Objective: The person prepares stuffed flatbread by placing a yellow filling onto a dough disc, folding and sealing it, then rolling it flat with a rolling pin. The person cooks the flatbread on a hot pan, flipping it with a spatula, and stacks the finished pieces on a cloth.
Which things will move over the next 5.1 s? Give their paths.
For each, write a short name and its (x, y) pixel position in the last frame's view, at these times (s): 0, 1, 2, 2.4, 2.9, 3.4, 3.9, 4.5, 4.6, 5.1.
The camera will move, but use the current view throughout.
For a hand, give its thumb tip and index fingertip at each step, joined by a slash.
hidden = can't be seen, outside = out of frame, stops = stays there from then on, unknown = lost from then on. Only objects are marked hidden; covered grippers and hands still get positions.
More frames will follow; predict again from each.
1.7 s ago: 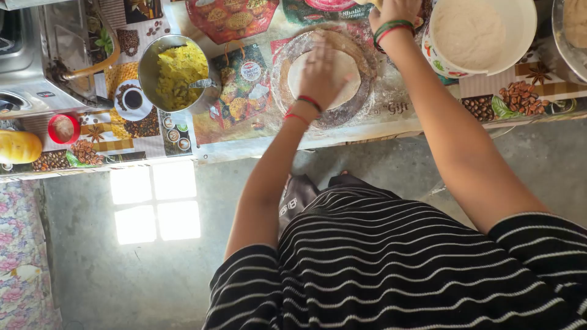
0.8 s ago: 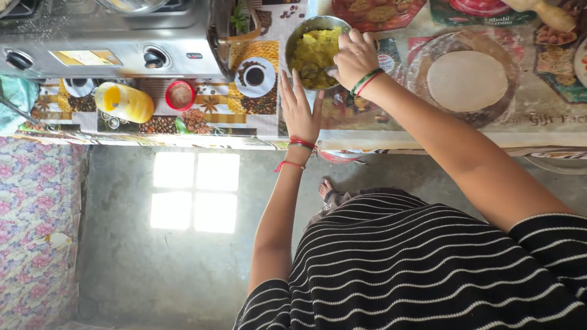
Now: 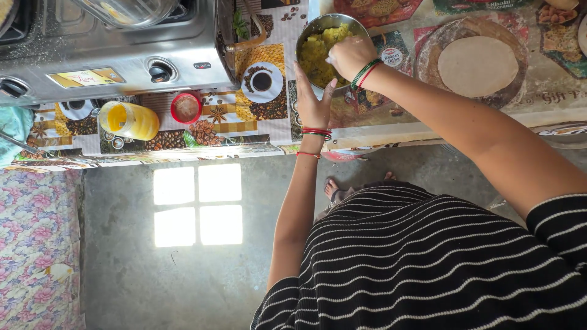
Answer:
metal spoon: (330, 60) (545, 107) (565, 119) outside (572, 98) (363, 78) (376, 69) (518, 115) (520, 122) (524, 123)
left hand: (337, 82)/(294, 64) (426, 100)/(416, 66) (517, 132)/(528, 92) (522, 129)/(525, 93) (464, 94)/(476, 62) (365, 93)/(314, 73) (371, 98)/(322, 72) (472, 123)/(483, 81) (477, 129)/(492, 89) (487, 128)/(498, 96)
right hand: (329, 59)/(340, 63) (520, 124)/(515, 116) (531, 132)/(530, 117) (563, 145)/(561, 131) (546, 112)/(532, 103) (363, 75)/(367, 77) (382, 68)/(379, 69) (517, 147)/(514, 128) (514, 149)/(513, 129) (516, 139)/(512, 126)

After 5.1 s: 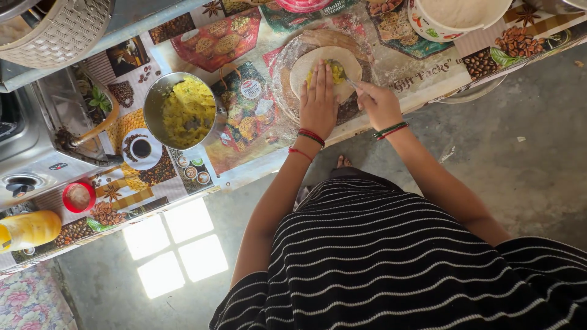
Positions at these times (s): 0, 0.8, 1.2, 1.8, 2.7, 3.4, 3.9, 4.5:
metal spoon: (349, 82) (371, 90) (393, 89) (222, 114) (229, 126) stops
left hand: (337, 96)/(326, 66) (354, 97)/(350, 68) (346, 82)/(349, 62) (224, 122)/(196, 109) (349, 112)/(340, 78) (344, 101)/(338, 68) (351, 124)/(348, 87) (344, 110)/(343, 86)
right hand: (362, 95)/(355, 85) (379, 96)/(375, 91) (405, 104)/(401, 94) (238, 107)/(224, 94) (364, 99)/(353, 81) (367, 81)/(352, 65) (369, 108)/(355, 85) (370, 93)/(360, 78)

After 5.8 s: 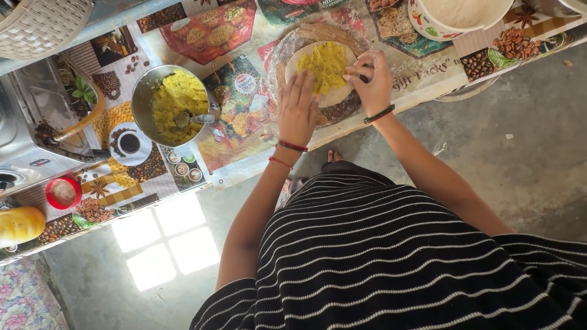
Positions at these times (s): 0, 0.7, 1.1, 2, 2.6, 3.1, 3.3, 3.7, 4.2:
left hand: (316, 98)/(309, 74) (317, 124)/(317, 94) (319, 128)/(317, 97) (51, 314)/outside outside outside outside outside outside
right hand: (348, 76)/(360, 60) (350, 124)/(341, 94) (342, 115)/(326, 96) (61, 307)/(35, 311) outside outside outside outside outside

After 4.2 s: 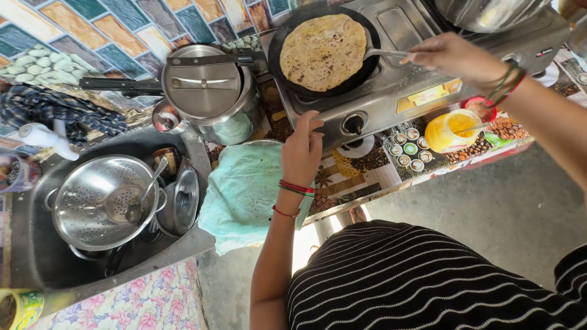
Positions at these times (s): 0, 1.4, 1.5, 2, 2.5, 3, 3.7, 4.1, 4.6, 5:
dough disc: (544, 86) (544, 86) (544, 86) (544, 86) (544, 86) (544, 86) (544, 86) (544, 86) (544, 86) (532, 96)
slotted metal spatula: (378, 52) (386, 35) (350, 50) (362, 57) (341, 90) (285, 182) (365, 188) hidden hidden hidden
cooked flatbread: (323, 52) (356, 19) (328, 50) (328, 50) (328, 50) (328, 50) (328, 50) hidden hidden hidden
left hand: (314, 134)/(314, 113) (285, 136)/(258, 117) (284, 141)/(250, 126) (317, 138)/(300, 108) (314, 142)/(299, 114) (325, 180)/(324, 158) (575, 190)/outside outside outside outside
right hand: (413, 60)/(410, 65) (414, 62)/(408, 55) (401, 76)/(388, 62) (399, 69)/(393, 66) (382, 112)/(375, 106) (325, 191)/(319, 181) outside outside outside outside

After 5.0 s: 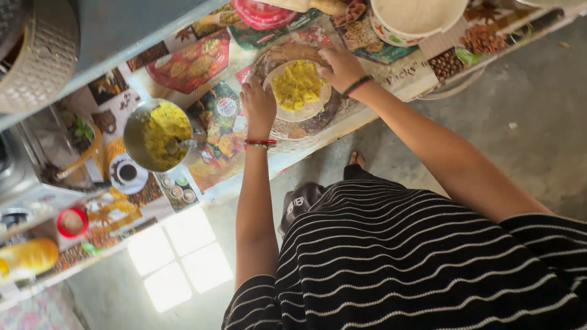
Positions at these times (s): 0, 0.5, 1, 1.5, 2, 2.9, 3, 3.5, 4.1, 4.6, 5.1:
dough disc: (297, 90) (302, 86) (302, 78) (309, 87) (307, 86) (313, 82) (314, 81) (311, 80) (310, 83) (305, 82) (304, 87)
left hand: (268, 87)/(258, 81) (287, 86)/(281, 80) (309, 97)/(303, 79) (301, 79)/(298, 62) (294, 99)/(284, 79) (308, 82)/(301, 74) (308, 84)/(302, 77) (317, 108)/(311, 86) (311, 91)/(307, 89) (303, 88)/(292, 75) (308, 107)/(293, 84)
right hand: (320, 71)/(322, 55) (311, 84)/(315, 63) (324, 93)/(313, 77) (315, 78)/(307, 63) (330, 89)/(318, 75) (329, 83)/(336, 68) (327, 81)/(330, 66) (329, 86)/(315, 68) (331, 132)/(321, 101) (328, 137)/(315, 97) (328, 99)/(313, 77)

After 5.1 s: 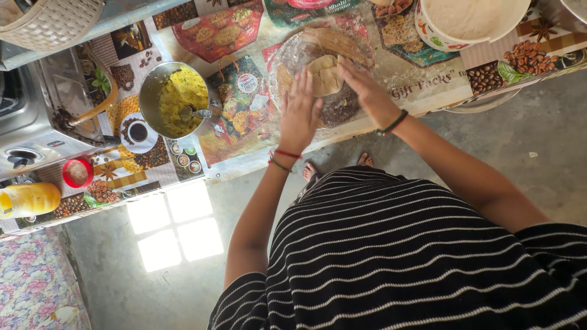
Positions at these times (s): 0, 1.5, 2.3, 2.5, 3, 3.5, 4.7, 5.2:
dough disc: (324, 75) (331, 75) (331, 76) (321, 82) (313, 100) (450, 27) (416, 36) (428, 33)
left hand: (322, 97)/(312, 69) (335, 116)/(328, 81) (336, 124)/(328, 87) (319, 111)/(315, 89) (315, 102)/(307, 82) (434, 36)/(441, 20) (401, 46)/(404, 34) (411, 29)/(425, 26)
right hand: (347, 93)/(334, 65) (342, 117)/(338, 80) (333, 120)/(331, 79) (331, 103)/(327, 80) (315, 103)/(324, 76) (451, 44)/(456, 23) (422, 56)/(422, 38) (433, 42)/(446, 20)

